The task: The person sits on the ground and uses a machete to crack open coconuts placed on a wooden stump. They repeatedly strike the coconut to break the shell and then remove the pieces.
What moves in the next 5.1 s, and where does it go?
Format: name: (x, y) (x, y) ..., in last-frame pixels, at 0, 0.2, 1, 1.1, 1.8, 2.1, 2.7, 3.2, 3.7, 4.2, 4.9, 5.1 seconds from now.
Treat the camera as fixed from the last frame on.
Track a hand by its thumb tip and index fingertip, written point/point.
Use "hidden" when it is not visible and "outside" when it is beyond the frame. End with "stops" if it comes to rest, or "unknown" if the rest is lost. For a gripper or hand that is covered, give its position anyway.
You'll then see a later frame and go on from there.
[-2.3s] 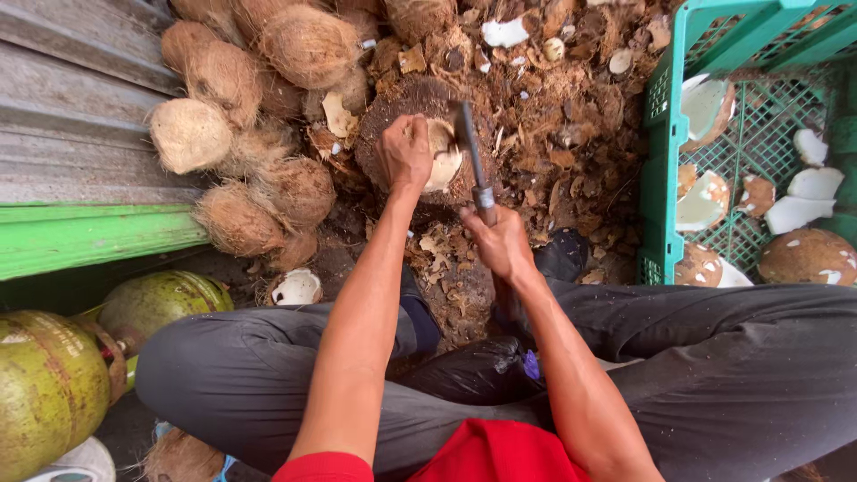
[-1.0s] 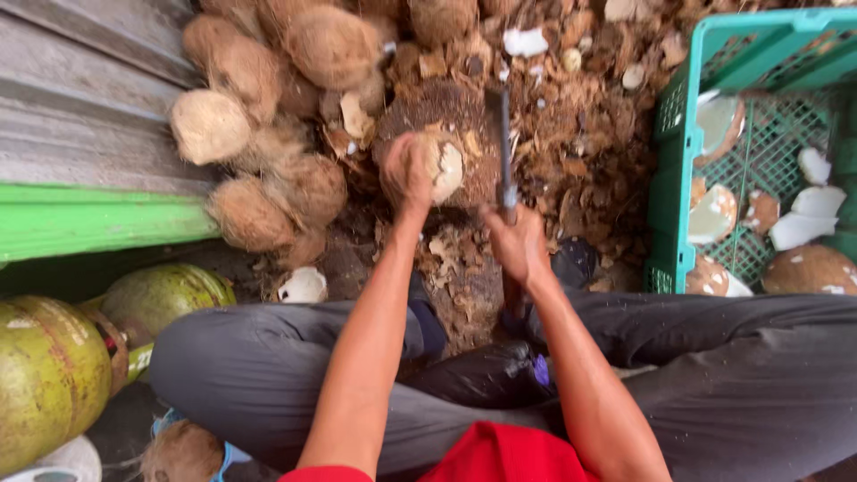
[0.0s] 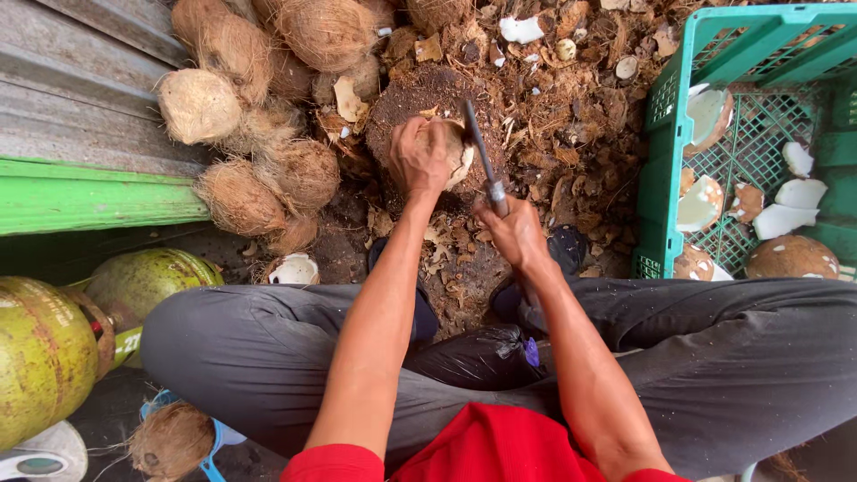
partly shelled coconut: (438, 154) (439, 153) (413, 172) (413, 170) (424, 166) (423, 164) (416, 163) (390, 168) (388, 169) (401, 164) (404, 152) (406, 153)
broad-bladed machete: (491, 181) (502, 175) (470, 192) (471, 190) (473, 192) (495, 167) (489, 168) (448, 187) (442, 166) (463, 184) (456, 184) (496, 137)
left hand: (435, 124)/(426, 129) (439, 124)/(433, 130) (396, 142)/(401, 144) (406, 138)/(397, 141) (415, 141)/(410, 136) (416, 139)/(410, 136) (413, 136)/(408, 133) (367, 128)/(373, 128) (365, 149)/(360, 148) (377, 131)/(383, 139) (393, 122)/(396, 128) (391, 121)/(395, 130)
right hand: (478, 210)/(485, 228) (480, 197)/(493, 221) (452, 221)/(468, 239) (453, 219)/(467, 237) (463, 215)/(476, 235) (468, 206)/(477, 228) (472, 193)/(481, 211) (433, 207)/(452, 229) (427, 203)/(435, 221) (451, 208)/(460, 216) (443, 203)/(452, 221) (458, 187)/(465, 211)

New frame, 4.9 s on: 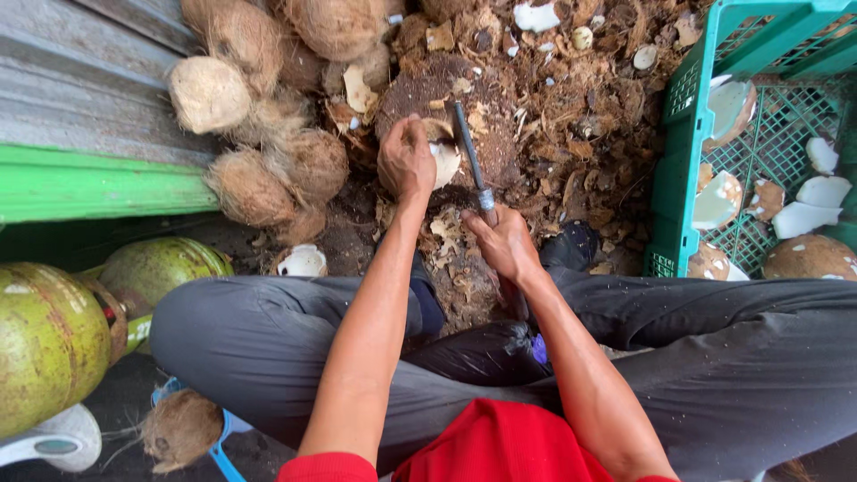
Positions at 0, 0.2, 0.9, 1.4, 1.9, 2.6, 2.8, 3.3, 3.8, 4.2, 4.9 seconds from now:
partly shelled coconut: (426, 154) (427, 155) (422, 157) (421, 152) (426, 142) (425, 143) (425, 143) (424, 144) (427, 144) (424, 149) (441, 137)
broad-bladed machete: (482, 190) (529, 141) (490, 171) (489, 186) (513, 156) (537, 125) (482, 165) (480, 174) (487, 178) (504, 171) (545, 131)
left hand: (415, 122)/(417, 128) (413, 121)/(417, 131) (409, 120)/(415, 137) (407, 122)/(409, 123) (416, 101)/(418, 112) (416, 111)/(422, 127) (414, 110)/(417, 122) (418, 104)/(416, 118) (420, 114)/(418, 121) (419, 132)/(399, 117) (435, 103)/(436, 113)
right hand: (468, 210)/(477, 229) (486, 195)/(492, 220) (466, 199)/(475, 222) (471, 201)/(480, 209) (479, 181)/(479, 193) (487, 171)/(494, 205) (466, 191)/(472, 208) (460, 190)/(470, 205) (467, 201)/(482, 218) (484, 196)/(495, 212) (502, 175)/(503, 199)

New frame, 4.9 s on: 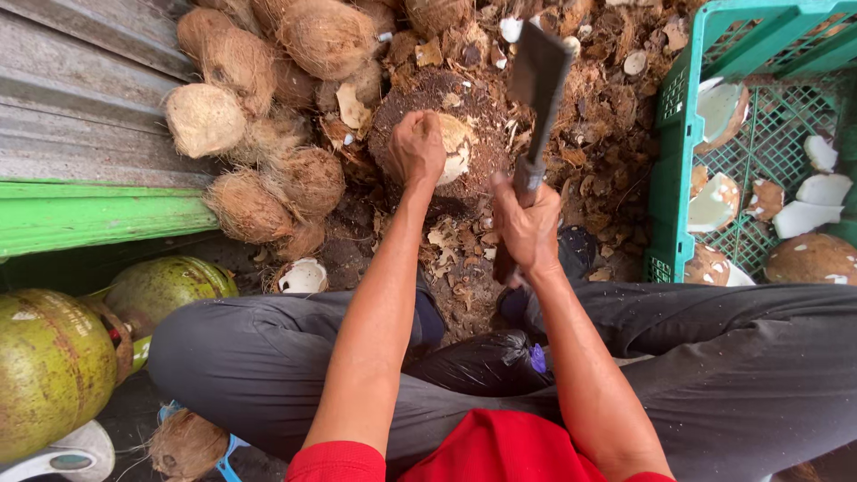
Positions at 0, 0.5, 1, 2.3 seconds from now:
broad-bladed machete: (536, 141) (485, 182) (530, 135) (518, 147)
right hand: (496, 185)/(497, 208) (477, 192)/(482, 216) (487, 176)/(495, 202) (487, 194)/(496, 217)

